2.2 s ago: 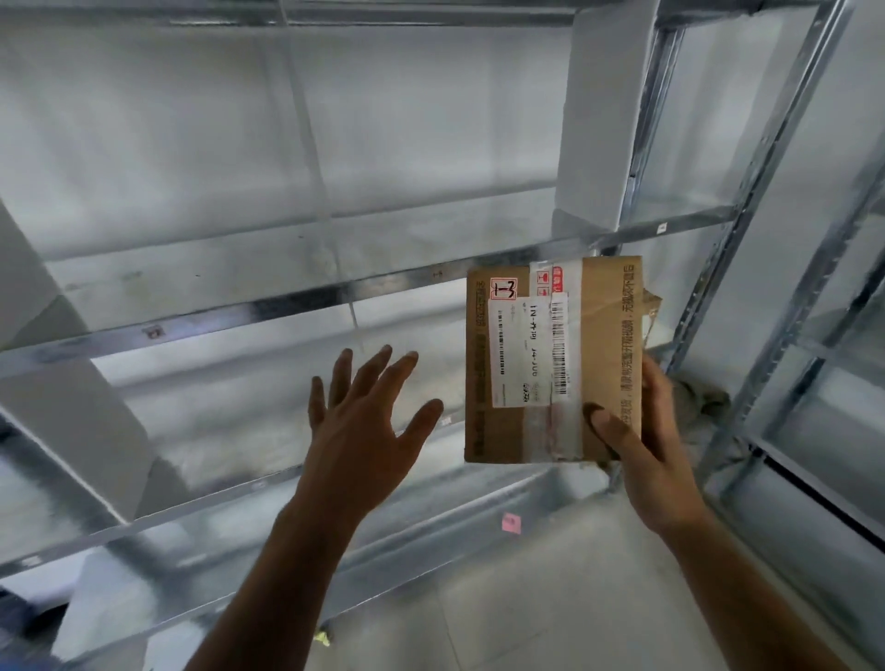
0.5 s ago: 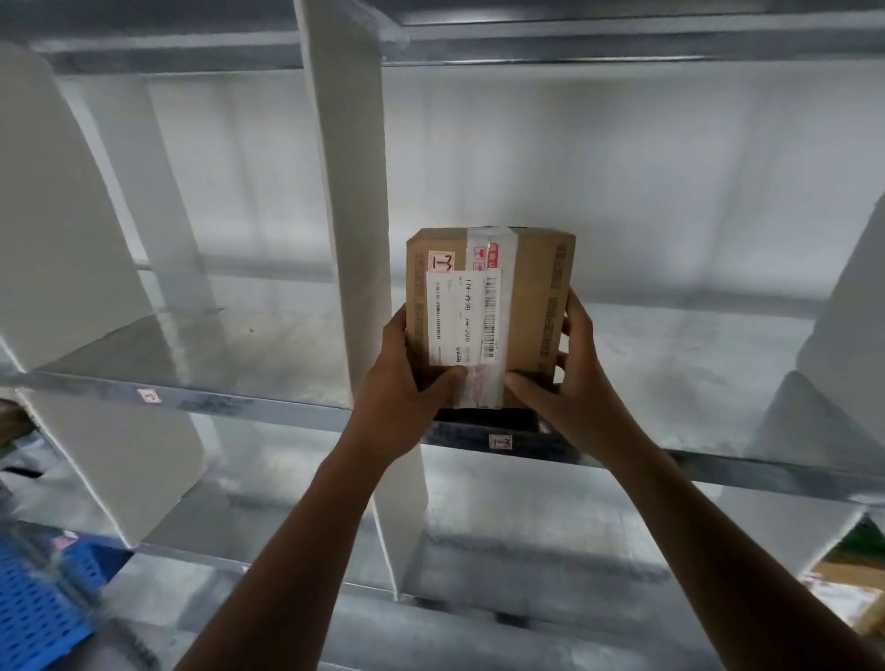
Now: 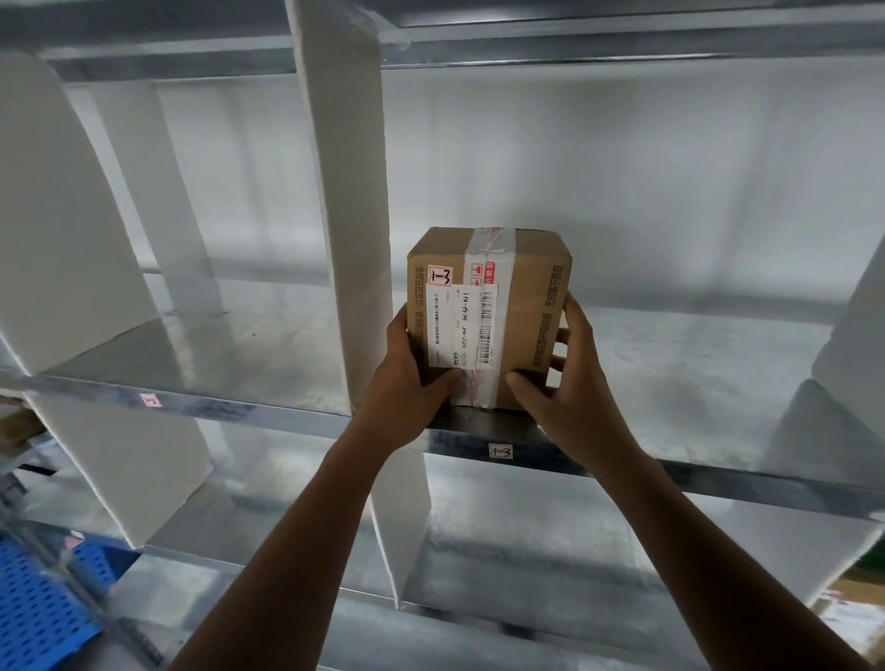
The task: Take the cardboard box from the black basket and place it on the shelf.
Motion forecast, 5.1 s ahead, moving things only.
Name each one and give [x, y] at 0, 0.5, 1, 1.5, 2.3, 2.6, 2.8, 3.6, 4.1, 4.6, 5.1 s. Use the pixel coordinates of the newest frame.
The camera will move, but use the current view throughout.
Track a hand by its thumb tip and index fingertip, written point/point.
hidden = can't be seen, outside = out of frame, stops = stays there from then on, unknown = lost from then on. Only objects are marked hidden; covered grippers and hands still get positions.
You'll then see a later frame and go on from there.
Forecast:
left hand: [462, 377]/[428, 311] [488, 311]/[431, 231] [494, 381]/[442, 288] [244, 632]/[210, 542] unknown
right hand: [507, 370]/[557, 296] [533, 342]/[568, 272] [542, 394]/[565, 328] [294, 613]/[297, 528] unknown

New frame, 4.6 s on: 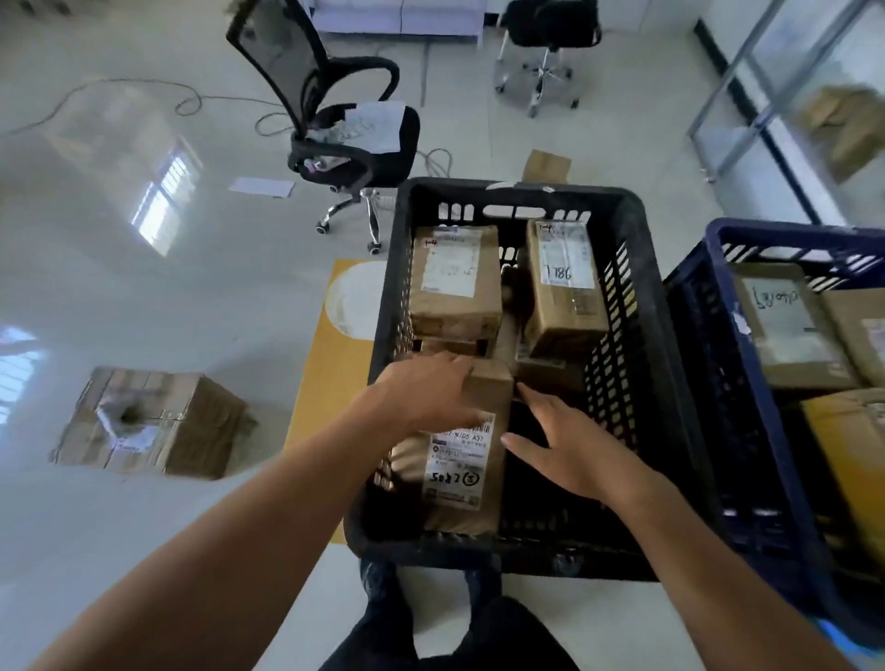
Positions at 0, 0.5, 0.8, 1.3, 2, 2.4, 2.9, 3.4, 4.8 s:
tall cardboard box marked 5082: [459, 445] [482, 424] [522, 359] [562, 307] [632, 456] hidden hidden hidden hidden
left hand: [484, 417]/[471, 360] [482, 399]/[474, 348] [521, 333]/[432, 244] [541, 310]/[480, 230] [555, 503]/[559, 388] unknown
right hand: [501, 433]/[517, 377] [509, 420]/[525, 373] [565, 363]/[583, 284] [623, 293]/[671, 229] [590, 648]/[797, 587] unknown

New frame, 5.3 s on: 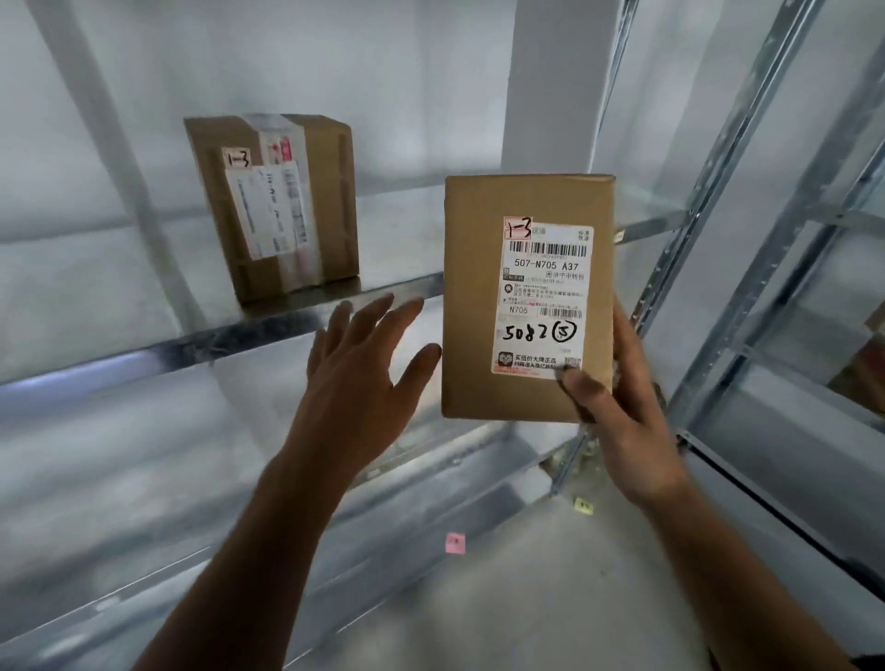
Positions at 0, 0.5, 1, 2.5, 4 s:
tall cardboard box marked 5082: [528, 297] [530, 161] [488, 154] [474, 161] [504, 163]
left hand: [435, 345]/[417, 294] [505, 226]/[449, 192] [474, 223]/[417, 178] [460, 233]/[403, 186] [437, 288]/[395, 262]
right hand: [566, 374]/[608, 297] [543, 226]/[559, 169] [497, 212]/[510, 159] [478, 226]/[498, 171] [490, 278]/[461, 241]

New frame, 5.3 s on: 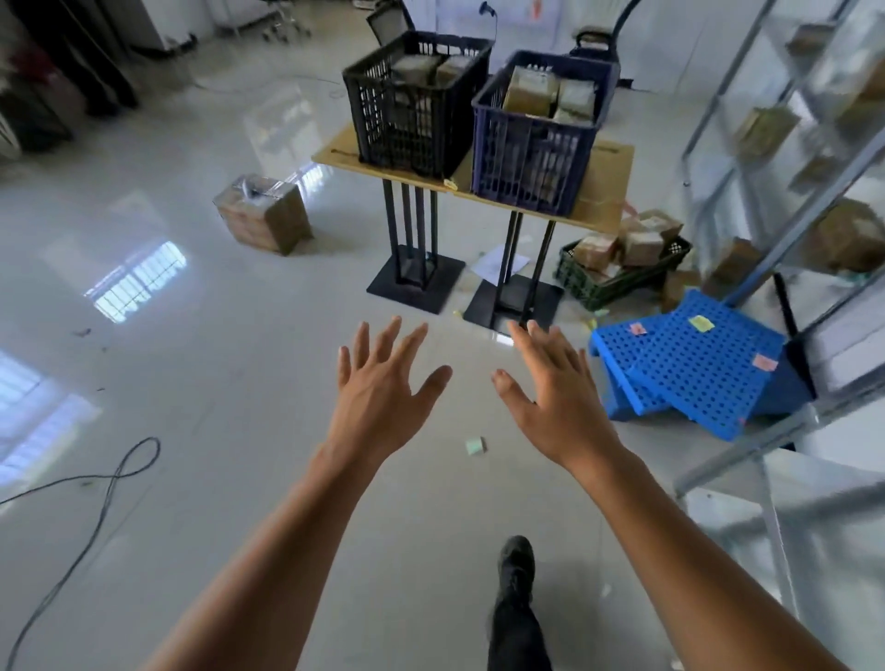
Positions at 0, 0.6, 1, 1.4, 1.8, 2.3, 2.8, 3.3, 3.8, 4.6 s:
creased cardboard box with 1-4 sticker: [415, 69] [415, 69] [415, 69] [415, 69] [415, 69] [415, 69] [418, 72] [417, 27] outside [392, 119]
left hand: [443, 365]/[420, 322] [436, 159]/[413, 150] [394, 83]/[380, 77] [398, 41]/[391, 38] [416, 37]/[409, 40] [423, 67]/[421, 65] [417, 74]/[410, 54] [412, 28]/[399, 22] [397, 6]/outside [398, 106]/[427, 101]
right hand: [499, 370]/[518, 321] [473, 150]/[474, 138] [424, 76]/[432, 66] [430, 35]/[441, 28] [430, 32]/[440, 30] [432, 56]/[443, 58] [423, 77]/[434, 84] [424, 27]/[430, 28] [403, 6]/[429, 5] [366, 133]/[381, 139]

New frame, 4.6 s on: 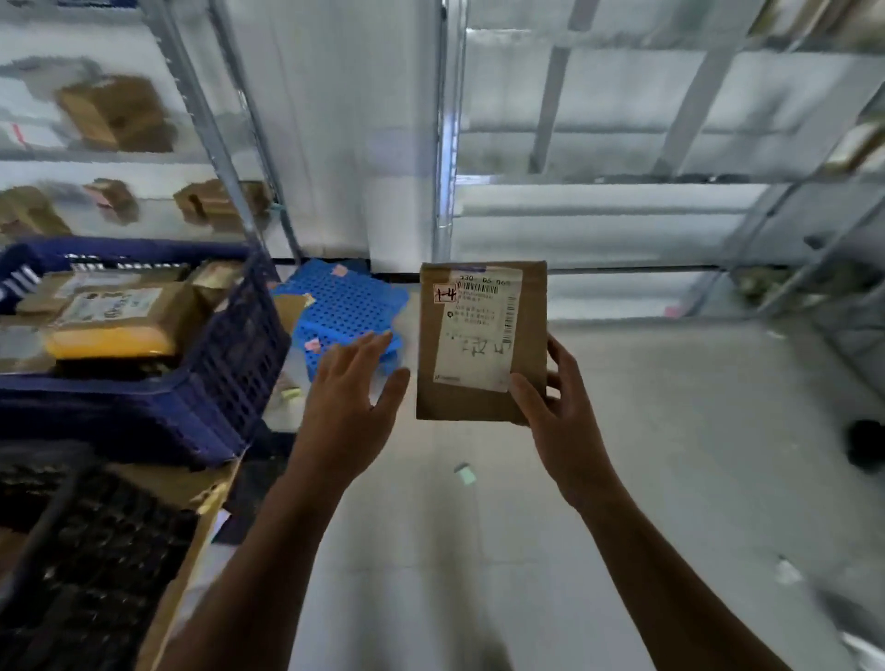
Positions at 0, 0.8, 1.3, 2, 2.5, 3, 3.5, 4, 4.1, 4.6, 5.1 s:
creased cardboard box with 1-4 sticker: [481, 342] [803, 222] outside outside outside outside outside outside outside outside outside
left hand: [401, 371]/[385, 331] [718, 225]/[697, 212] [808, 222]/[797, 210] outside outside outside outside outside outside outside outside
right hand: [514, 377]/[539, 335] [833, 238]/[860, 231] outside outside outside outside outside outside outside outside outside

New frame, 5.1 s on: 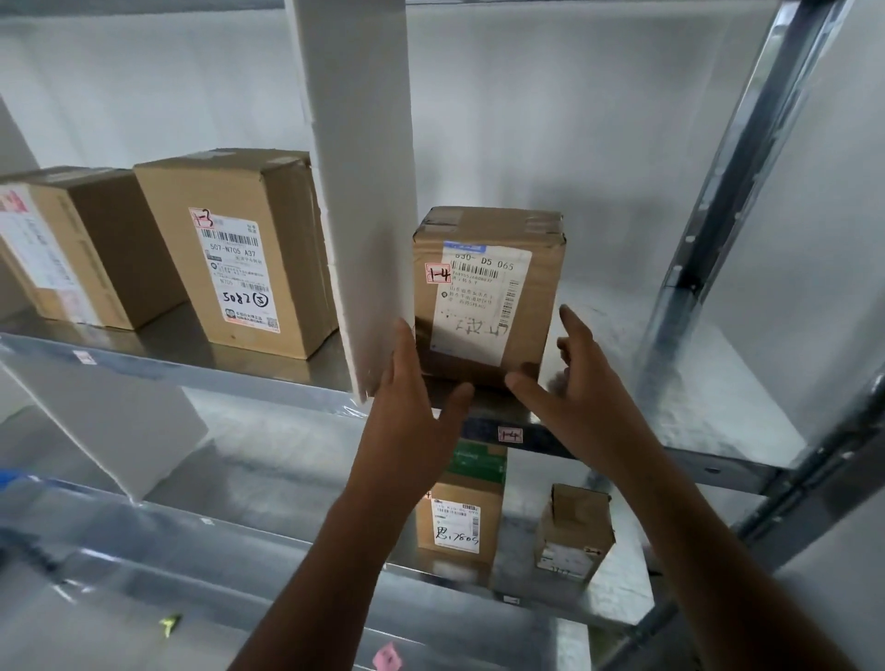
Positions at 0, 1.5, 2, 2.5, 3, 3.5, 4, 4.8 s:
left hand: [474, 382]/[425, 316] outside unknown
right hand: [501, 367]/[552, 304] outside outside unknown

